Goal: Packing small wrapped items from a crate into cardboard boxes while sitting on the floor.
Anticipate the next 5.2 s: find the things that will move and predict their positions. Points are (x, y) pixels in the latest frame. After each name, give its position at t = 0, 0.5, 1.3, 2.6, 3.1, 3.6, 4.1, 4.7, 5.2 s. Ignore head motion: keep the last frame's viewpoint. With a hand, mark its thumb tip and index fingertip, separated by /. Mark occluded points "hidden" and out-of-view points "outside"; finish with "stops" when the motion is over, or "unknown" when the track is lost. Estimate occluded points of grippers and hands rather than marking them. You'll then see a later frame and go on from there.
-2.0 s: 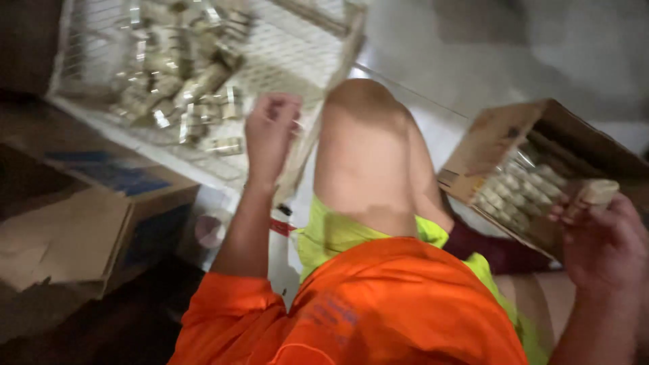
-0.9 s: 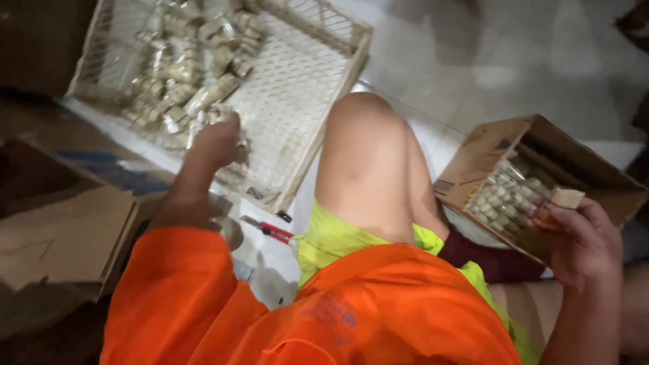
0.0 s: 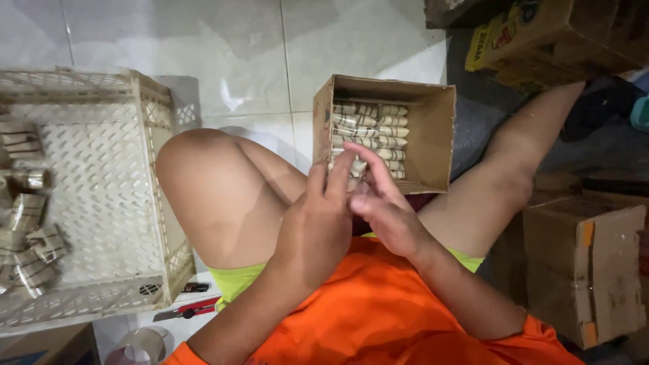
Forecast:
small bunch of wrapped striped rolls: (343, 176) (366, 159) hidden hidden hidden hidden hidden hidden hidden
handful of wrapped striped rolls: hidden hidden hidden (56, 248) (51, 264) (45, 283) (30, 250) (326, 217) (318, 196)
cream roll with brown stripes in clear wrap: hidden hidden hidden hidden hidden hidden hidden (348, 213) (347, 184)
left hand: (345, 204)/(350, 153) (183, 158)/(100, 110) (49, 273)/outside (34, 259)/outside (62, 256)/(1, 242) (28, 287)/outside (63, 239)/(29, 243) (344, 243)/(339, 192) (356, 213)/(326, 169)
right hand: (354, 198)/(351, 145) (381, 169)/(362, 145) (366, 155)/(367, 141) (401, 150)/(402, 122) (398, 151)/(401, 122) (403, 150)/(404, 122) (396, 153)/(397, 129) (364, 207)/(342, 179) (366, 161)/(355, 144)

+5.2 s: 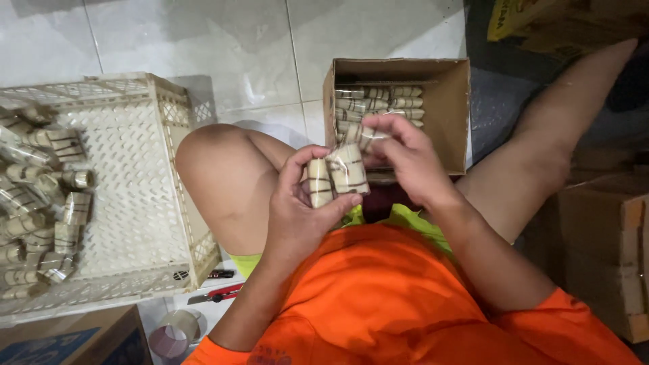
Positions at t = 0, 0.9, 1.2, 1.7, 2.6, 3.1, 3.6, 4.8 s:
handful of wrapped striped rolls: (320, 182) (352, 158) (361, 151) stops
cream roll with brown stripes in clear wrap: (349, 169) (430, 140) (423, 152) (398, 169) (412, 195) (401, 195) (396, 189) (442, 169)
left hand: (359, 198)/(327, 156) (370, 148)/(367, 142) (427, 173)/(419, 139) (406, 183)/(390, 149) (398, 200)/(380, 179) (397, 198)/(394, 167) (372, 149)/(379, 149) (370, 154)/(385, 148)
right hand: (372, 145)/(360, 129) (429, 153)/(444, 120) (443, 152)/(441, 133) (419, 164)/(418, 161) (444, 145)/(442, 148) (460, 121)/(454, 118) (401, 198)/(404, 173) (436, 188)/(464, 133)

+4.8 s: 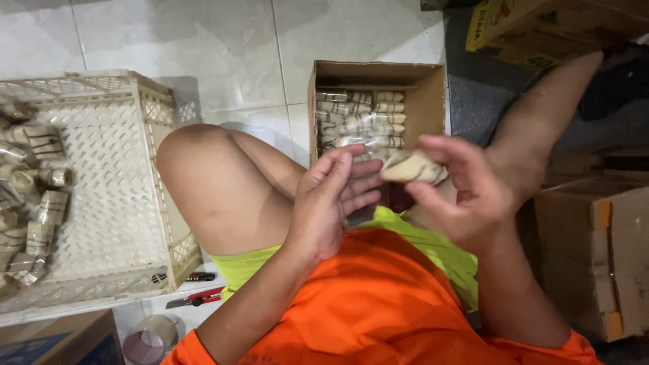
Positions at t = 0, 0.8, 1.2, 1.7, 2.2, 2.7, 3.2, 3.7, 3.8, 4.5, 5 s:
cream roll with brown stripes in clear wrap: (412, 167) (385, 189) (377, 182) (382, 183) (395, 188) (397, 195) (395, 191) (405, 197) (404, 196) (393, 193) (394, 193)
left hand: (344, 153)/(360, 149) (370, 175)/(376, 163) (370, 174)/(372, 157) (387, 187)/(376, 165) (400, 220)/(370, 159) (404, 215)/(402, 185) (400, 207)/(397, 198) (409, 214)/(392, 193) (414, 210)/(388, 176) (399, 198)/(390, 163) (393, 189)/(390, 171)
right hand: (406, 186)/(431, 133) (380, 194)/(390, 162) (400, 192)/(432, 146) (382, 205)/(402, 207) (405, 195)/(429, 200) (413, 197)/(439, 201) (410, 197)/(434, 153) (410, 203)/(401, 170) (412, 202)/(403, 170) (407, 187)/(414, 180) (414, 190)/(438, 164)

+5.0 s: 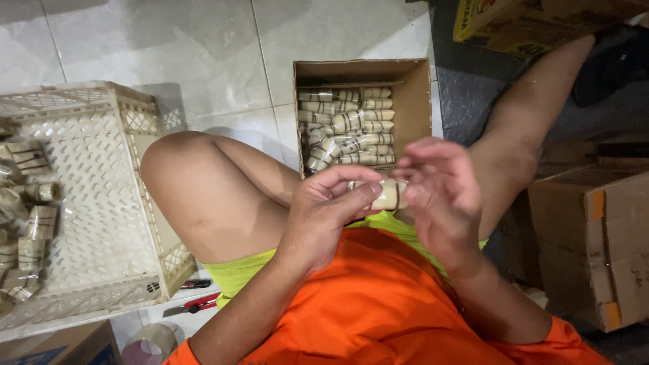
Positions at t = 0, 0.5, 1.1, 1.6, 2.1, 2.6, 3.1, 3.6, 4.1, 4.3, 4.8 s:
handful of wrapped striped rolls: (323, 155) (323, 155) (323, 155) (323, 155) (331, 144) hidden hidden hidden hidden hidden hidden
cream roll with brown stripes in clear wrap: (379, 195) (380, 191) (384, 195) (373, 200) (375, 112) hidden hidden hidden (370, 107) (365, 94) (368, 111)
left hand: (379, 190)/(375, 172) (379, 178)/(375, 166) (390, 217)/(380, 185) (361, 187)/(359, 199) (342, 141)/(340, 128) (334, 134)/(328, 125) (332, 122)/(330, 126) (325, 118)/(330, 111) (330, 145)/(331, 139) (332, 154)/(333, 151) (341, 148)/(346, 145)
right hand: (398, 192)/(422, 164) (374, 205)/(389, 179) (390, 206)/(415, 130) (371, 212)/(374, 170) (372, 124)/(364, 103) (362, 140)/(345, 115) (349, 142)/(343, 121) (353, 131)/(337, 106) (365, 121)/(364, 105) (360, 110)/(360, 94) (367, 130)/(369, 103)

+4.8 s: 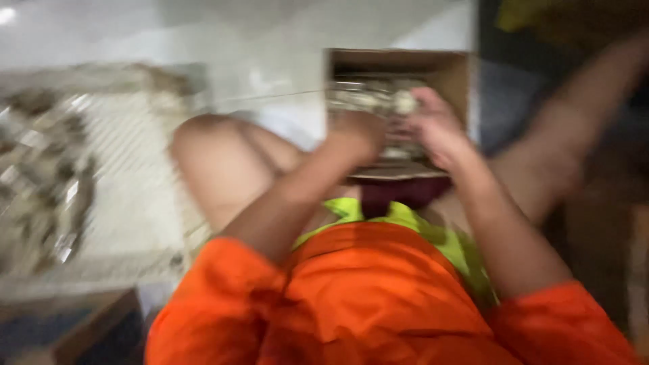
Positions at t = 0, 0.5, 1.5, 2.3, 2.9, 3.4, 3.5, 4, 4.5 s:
cream roll with brown stripes in clear wrap: (406, 103) (386, 84) (432, 105) (445, 104) (451, 105) (442, 104) (429, 105) (399, 90) (405, 83)
wrapped striped cream roll: hidden (21, 245) (153, 110) hidden hidden hidden hidden hidden hidden
left hand: (372, 140)/(377, 137) (410, 127)/(410, 82) (183, 137)/(174, 102) (398, 99)/(400, 98) (389, 107)/(386, 105) (392, 123)/(391, 114) (396, 130)/(395, 115) (381, 135)/(390, 114) (386, 145)/(389, 115)
right hand: (403, 123)/(407, 94) (416, 108)/(388, 77) (425, 117)/(427, 74) (464, 109)/(435, 79) (475, 110)/(443, 80) (449, 111)/(436, 80) (427, 110)/(435, 75) (398, 107)/(409, 66) (389, 94)/(420, 78)

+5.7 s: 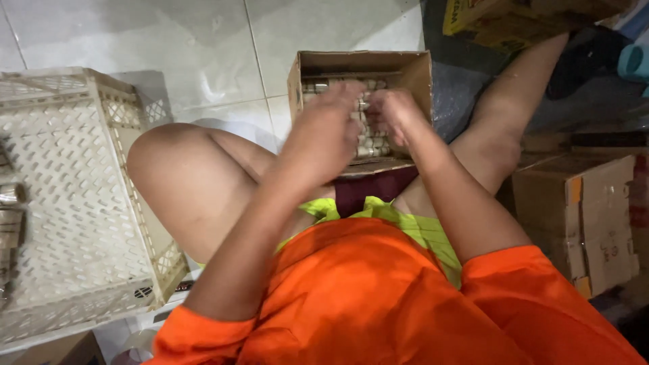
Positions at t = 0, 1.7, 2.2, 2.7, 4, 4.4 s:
bunch of three wrapped striped rolls: hidden outside outside hidden (256, 190) (336, 172)
left hand: (352, 127)/(358, 86) outside outside outside (290, 207)/(241, 172) (356, 193)/(324, 159)

